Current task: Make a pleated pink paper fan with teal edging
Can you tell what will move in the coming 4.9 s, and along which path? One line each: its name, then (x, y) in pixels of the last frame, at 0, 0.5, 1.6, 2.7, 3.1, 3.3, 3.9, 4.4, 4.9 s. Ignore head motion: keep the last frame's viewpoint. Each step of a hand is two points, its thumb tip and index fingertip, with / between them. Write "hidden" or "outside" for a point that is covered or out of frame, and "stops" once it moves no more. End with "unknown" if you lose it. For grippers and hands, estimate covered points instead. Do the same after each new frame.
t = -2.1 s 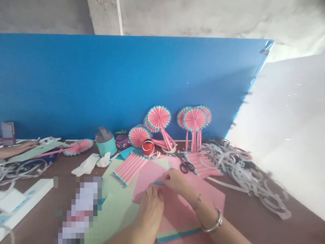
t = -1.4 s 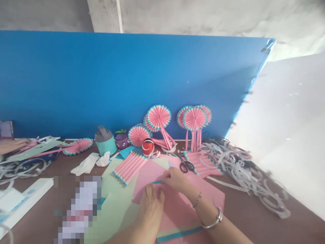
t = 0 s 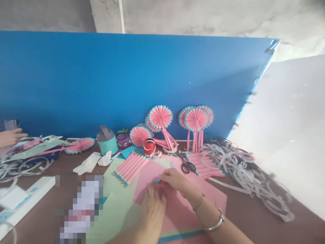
left hand: (155, 200)/(160, 190) (154, 207)/(161, 190) (156, 208)/(161, 191) (150, 208)/(158, 191) (148, 196)/(155, 195) (148, 197)/(154, 195) (153, 198)/(159, 186) (153, 196)/(158, 188) (152, 198)/(161, 184)
right hand: (159, 176)/(163, 183) (165, 180)/(173, 183) (169, 180)/(168, 184) (169, 179)/(171, 182) (170, 181)/(175, 182) (170, 181)/(176, 181) (165, 177)/(176, 180) (171, 180)/(175, 182) (172, 178)/(172, 179)

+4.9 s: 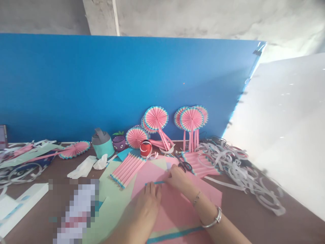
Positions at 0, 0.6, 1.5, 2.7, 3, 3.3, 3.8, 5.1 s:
narrow teal paper strip: (159, 183) (159, 183) (159, 183) (159, 176) stops
right hand: (169, 179)/(169, 180) (165, 178)/(175, 180) (169, 178)/(173, 182) (177, 164)/(182, 173) (172, 174)/(181, 178) (173, 175)/(180, 181) (175, 175)/(179, 181) (188, 169)/(184, 172)

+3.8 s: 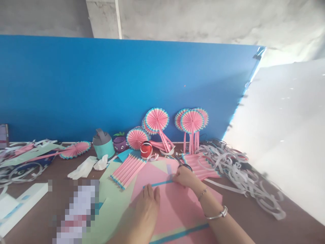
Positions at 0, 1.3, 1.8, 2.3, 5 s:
teal paper sheet: (125, 155) (125, 155) (125, 155) (125, 155) (149, 161)
right hand: (175, 177)/(179, 183) (188, 171)/(184, 174) (182, 172)/(177, 172) (179, 171)/(176, 174) (169, 162)/(164, 160)

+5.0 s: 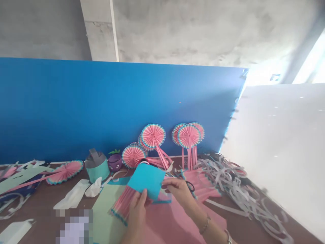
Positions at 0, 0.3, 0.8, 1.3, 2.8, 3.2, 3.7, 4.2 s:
teal paper sheet: (147, 180) (147, 183) (148, 185) (154, 184) hidden (146, 178) stops
black-handled scissors: (185, 182) (183, 184) (183, 185) (169, 193) (170, 199) stops
left hand: (146, 189)/(149, 190) (148, 190)/(146, 183) (150, 191)/(150, 188) (156, 204)/(155, 196) unknown
right hand: (169, 183)/(163, 181) (187, 186)/(186, 185) (189, 188)/(186, 184) (168, 199)/(164, 186) (165, 209)/(167, 205) stops

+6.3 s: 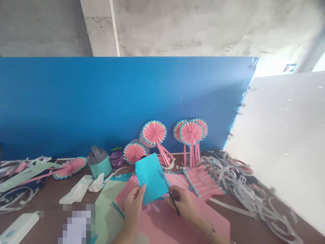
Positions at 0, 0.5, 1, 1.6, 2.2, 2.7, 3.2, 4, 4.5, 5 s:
teal paper sheet: (152, 178) (152, 178) (152, 178) (158, 183) (158, 183) (158, 183) (160, 185) (162, 188) stops
black-handled scissors: (170, 192) (170, 192) (170, 192) (173, 190) (173, 190) (174, 190) (174, 190) (177, 188) stops
right hand: (164, 200)/(167, 200) (163, 197)/(167, 199) (164, 197)/(167, 198) (170, 199)/(166, 182) (169, 196)/(166, 182) (169, 195)/(166, 183) (169, 194)/(168, 180) (170, 191)/(171, 178) stops

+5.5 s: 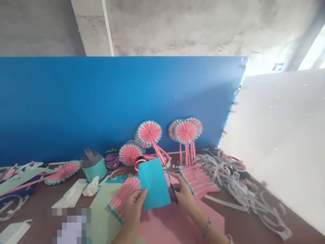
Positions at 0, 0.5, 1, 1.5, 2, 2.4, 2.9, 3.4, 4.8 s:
teal paper sheet: (154, 184) (122, 170) (121, 176) stops
black-handled scissors: (172, 186) (185, 179) (185, 182) (189, 181) stops
narrow teal paper strip: (167, 175) (165, 183) (165, 183) (164, 180) (170, 191) (170, 199) (160, 198) (172, 189) (169, 205)
left hand: (146, 189)/(147, 197) (121, 183)/(117, 178) (127, 188)/(118, 179) (173, 241)/(177, 220) (172, 234)/(174, 227) (160, 207)/(156, 192) (159, 203)/(161, 205) (157, 203)/(160, 208) (161, 214)/(168, 214)
right hand: (167, 187)/(169, 176) (188, 179)/(189, 176) (190, 181)/(190, 174) (172, 188)/(167, 179) (173, 184)/(172, 172) (169, 198)/(172, 206) (167, 216)/(170, 222) (178, 187)/(176, 185) (178, 205)/(180, 208)

